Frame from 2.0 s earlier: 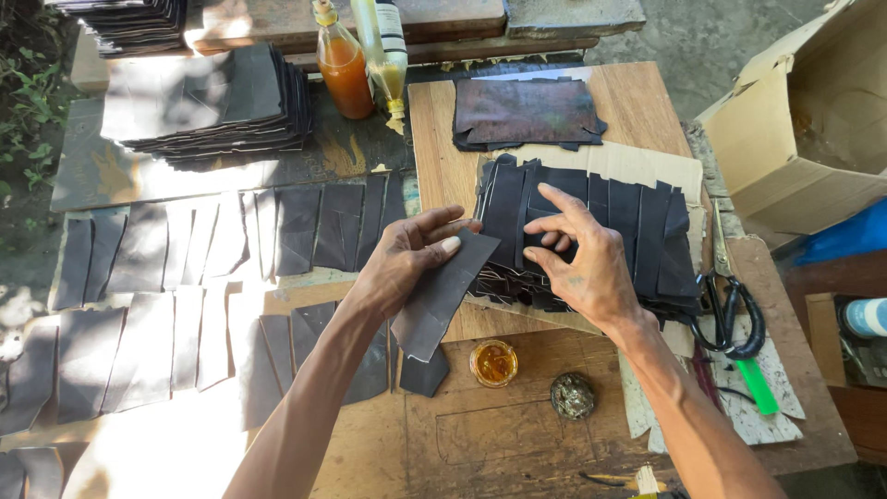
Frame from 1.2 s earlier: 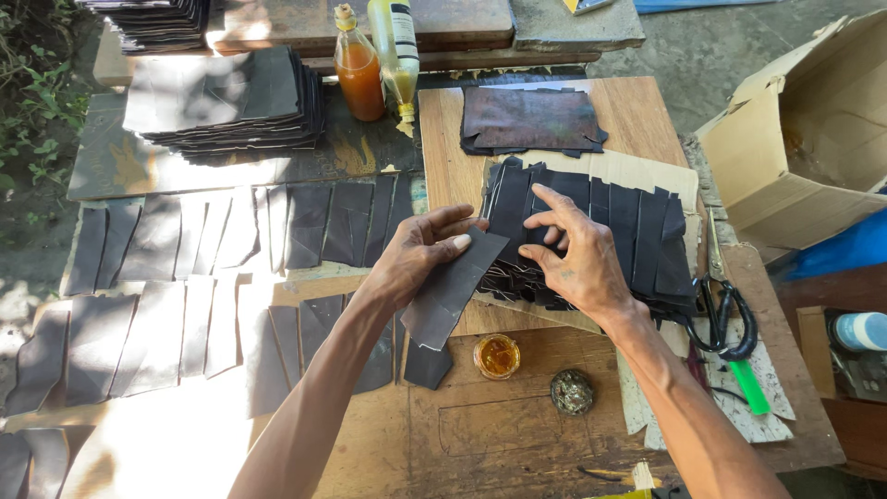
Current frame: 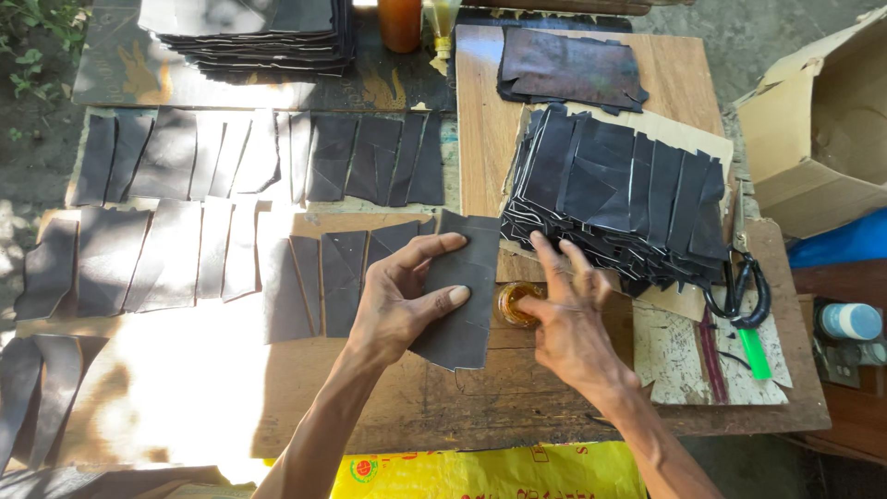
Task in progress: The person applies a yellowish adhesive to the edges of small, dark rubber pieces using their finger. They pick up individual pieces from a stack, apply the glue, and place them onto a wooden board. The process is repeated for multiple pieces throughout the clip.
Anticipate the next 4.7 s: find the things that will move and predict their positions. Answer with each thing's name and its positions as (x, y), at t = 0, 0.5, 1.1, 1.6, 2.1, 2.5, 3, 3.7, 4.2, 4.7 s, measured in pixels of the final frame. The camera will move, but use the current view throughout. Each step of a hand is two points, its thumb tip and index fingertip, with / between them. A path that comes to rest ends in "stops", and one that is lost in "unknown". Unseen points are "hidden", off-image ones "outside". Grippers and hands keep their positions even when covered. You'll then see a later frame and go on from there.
wide dark rubber piece: (460, 291) (459, 280) (461, 282) (457, 279) (465, 279) (471, 279) (510, 303) (501, 291) (509, 301) (512, 309)
left hand: (466, 296)/(462, 243) (470, 297)/(468, 247) (473, 296)/(471, 246) (468, 292)/(467, 242) (478, 293)/(477, 242) (481, 293)/(483, 246) (523, 347)/(518, 250) (518, 337)/(508, 238) (517, 346)/(518, 249) (508, 348)/(524, 254)
right hand: (543, 333)/(515, 311) (556, 338)/(520, 306) (568, 339)/(534, 312) (551, 324)/(520, 303) (570, 346)/(542, 314) (563, 345)/(547, 347) (557, 273)/(561, 227) (547, 302)/(547, 270) (561, 293)/(560, 241) (580, 284)/(576, 225)

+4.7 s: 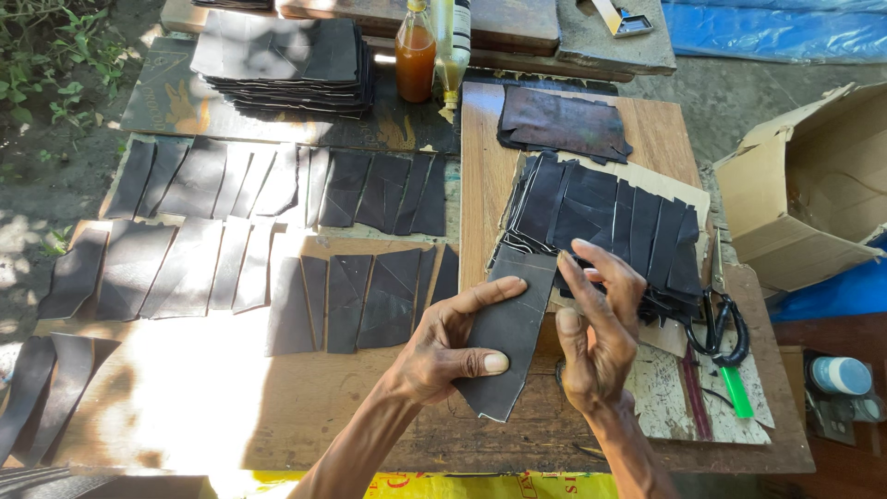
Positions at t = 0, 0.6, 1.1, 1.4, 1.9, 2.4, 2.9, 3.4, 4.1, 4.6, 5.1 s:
wide dark rubber piece: (507, 333) (506, 328) (506, 320) (500, 311) (487, 300) (477, 306) (477, 301) (495, 302) (498, 303) (491, 294) (483, 282)
left hand: (502, 366)/(519, 286) (505, 365)/(520, 281) (508, 358)/(516, 276) (508, 346)/(506, 266) (499, 337)/(492, 259) (489, 339)/(480, 263) (487, 332)/(481, 261) (512, 358)/(504, 264) (513, 357)/(510, 265) (507, 350)/(499, 256) (505, 334)/(485, 242)
right hand: (567, 311)/(565, 261) (563, 317)/(558, 267) (554, 332)/(551, 278) (543, 359)/(537, 309) (557, 341)/(555, 320) (530, 360)/(514, 341) (556, 375)/(529, 347) (549, 345)/(555, 300) (541, 348)/(542, 305) (534, 363)/(533, 334) (546, 373)/(547, 339)

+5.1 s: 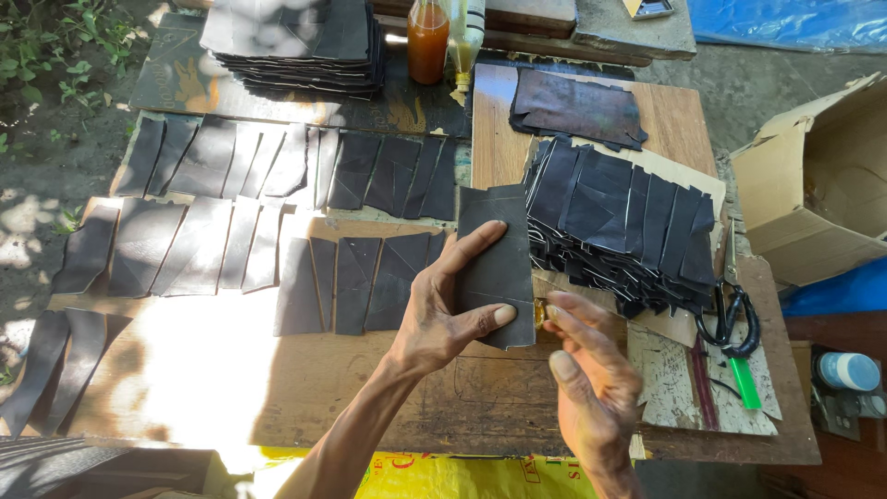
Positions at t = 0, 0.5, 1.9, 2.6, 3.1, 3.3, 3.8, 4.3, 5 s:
wide dark rubber piece: (495, 266) (493, 262) (485, 274) (471, 290) (462, 268) (470, 262) (516, 299) (504, 309) (503, 311)
left hand: (516, 319)/(497, 225) (515, 313)/(492, 221) (491, 293)/(486, 231) (462, 281)/(451, 251) (444, 260)/(440, 241) (447, 258)/(416, 229) (475, 339)/(456, 285) (514, 346)/(509, 265) (512, 355)/(509, 268)
right hand: (557, 359)/(559, 325) (540, 367)/(538, 334) (552, 350)/(528, 329) (558, 342)/(535, 331) (566, 364)/(536, 355) (572, 365)/(581, 345) (555, 283)/(608, 192) (554, 294)/(565, 247) (555, 287)/(563, 247)

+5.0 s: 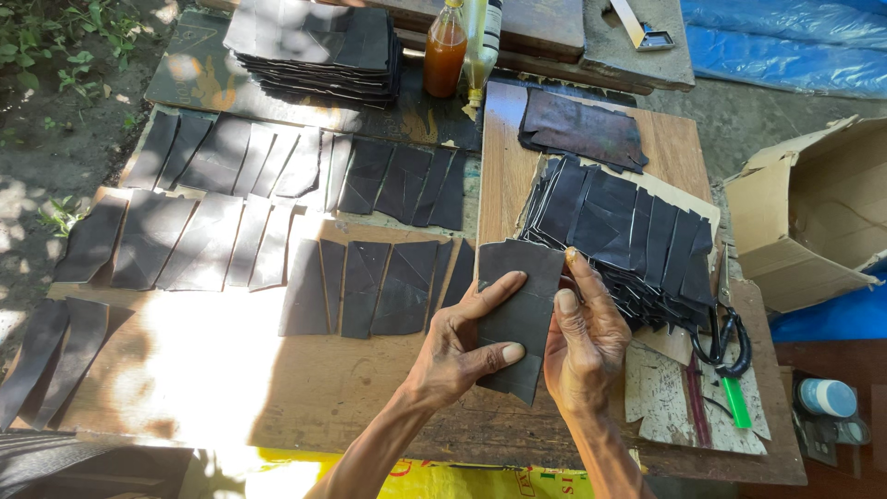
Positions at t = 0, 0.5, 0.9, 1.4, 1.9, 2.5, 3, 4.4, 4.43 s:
wide dark rubber piece: (516, 319) (510, 313) (505, 307) (505, 295) (504, 286) (497, 278) (493, 267) stops
left hand: (524, 361)/(521, 279) (524, 352)/(517, 267) (521, 343)/(508, 260) (527, 350)/(507, 249) (525, 339)/(504, 239) (518, 333)/(492, 233) (522, 318)/(485, 222) stops
right hand: (565, 299)/(573, 261) (558, 314)/(559, 283) (568, 335)/(557, 311) (550, 337)/(558, 291) (552, 342)/(550, 298) (545, 352)/(543, 314) (549, 361)/(556, 311) (530, 359)/(534, 312) (529, 357)/(534, 310)

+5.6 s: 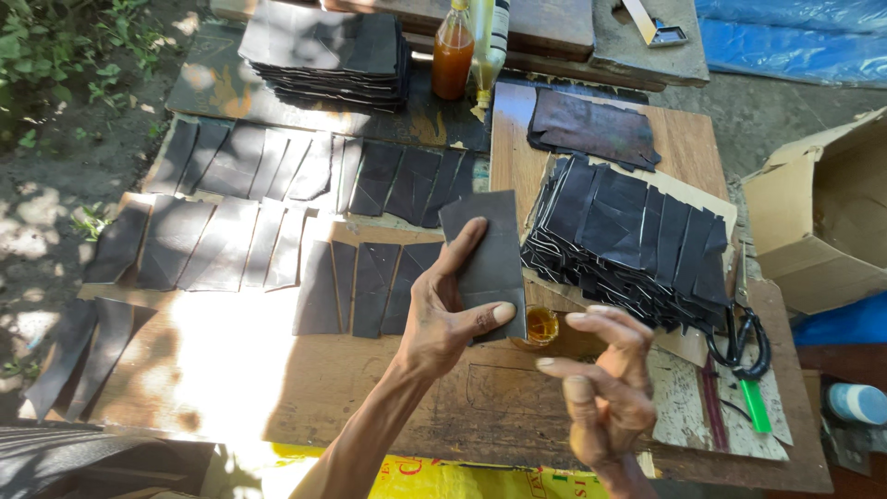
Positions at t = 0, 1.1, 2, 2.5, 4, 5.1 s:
wide dark rubber piece: (486, 266) (383, 339) (162, 382) (156, 384) (157, 383) hidden
left hand: (512, 314)/(480, 223) (320, 347)/(297, 276) (124, 429)/(101, 456) (120, 428)/(106, 451) (118, 428)/(104, 450) (611, 233)/(620, 209)
right hand: (559, 376)/(545, 351) (438, 363)/(437, 284) (238, 388)/(204, 332) (187, 396)/(152, 352) (212, 401)/(167, 352) (791, 272)/(835, 237)

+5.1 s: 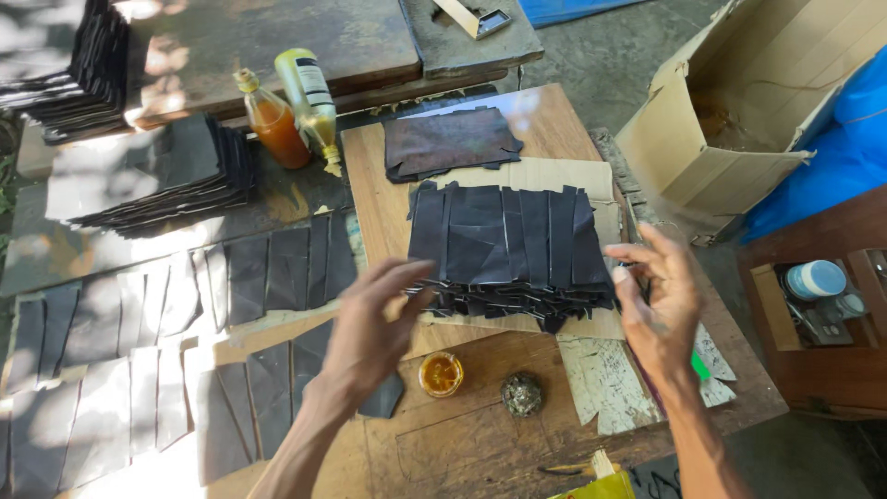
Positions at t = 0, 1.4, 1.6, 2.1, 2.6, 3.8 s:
narrow dark rubber strip: (535, 236) (535, 236) (535, 236) (547, 221) (434, 294) (361, 420)
left hand: (429, 297)/(432, 268) (542, 252)/(544, 189) (543, 250)/(547, 184) (546, 198)/(543, 150) (437, 302)/(410, 245) (363, 441)/(334, 370)
right hand: (620, 267)/(643, 223) (612, 238)/(627, 193) (576, 246)/(603, 192) (571, 248)/(594, 188) (590, 266)/(600, 222) (501, 405)/(465, 391)

